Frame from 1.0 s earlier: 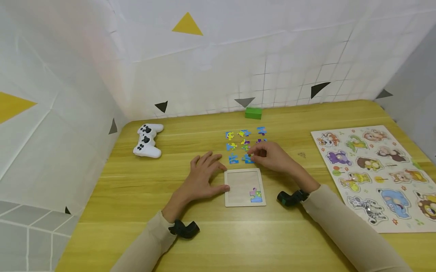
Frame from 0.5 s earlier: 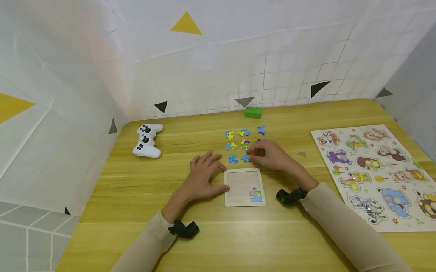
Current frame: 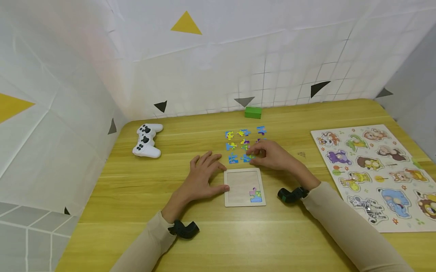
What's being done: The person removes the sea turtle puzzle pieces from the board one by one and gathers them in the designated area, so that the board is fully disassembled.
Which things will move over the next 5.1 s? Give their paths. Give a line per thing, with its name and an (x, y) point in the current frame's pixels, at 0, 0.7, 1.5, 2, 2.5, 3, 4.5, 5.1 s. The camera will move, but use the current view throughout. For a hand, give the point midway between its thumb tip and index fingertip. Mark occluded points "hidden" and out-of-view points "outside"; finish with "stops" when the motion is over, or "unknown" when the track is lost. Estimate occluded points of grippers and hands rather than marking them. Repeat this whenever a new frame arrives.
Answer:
blue, green and pink puzzle corner piece: (255, 196) (255, 196) (255, 196) (255, 196) (255, 195) (256, 195) (255, 195) (260, 169)
right hand: (253, 159) (254, 157) (258, 177) (256, 196) (258, 201) (259, 201) (257, 199) (263, 172)

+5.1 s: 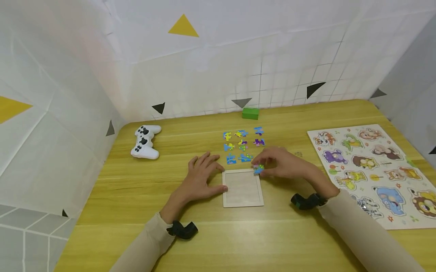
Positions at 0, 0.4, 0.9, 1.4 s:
blue, green and pink puzzle corner piece: (258, 169) (263, 159) stops
right hand: (260, 171) (265, 160) stops

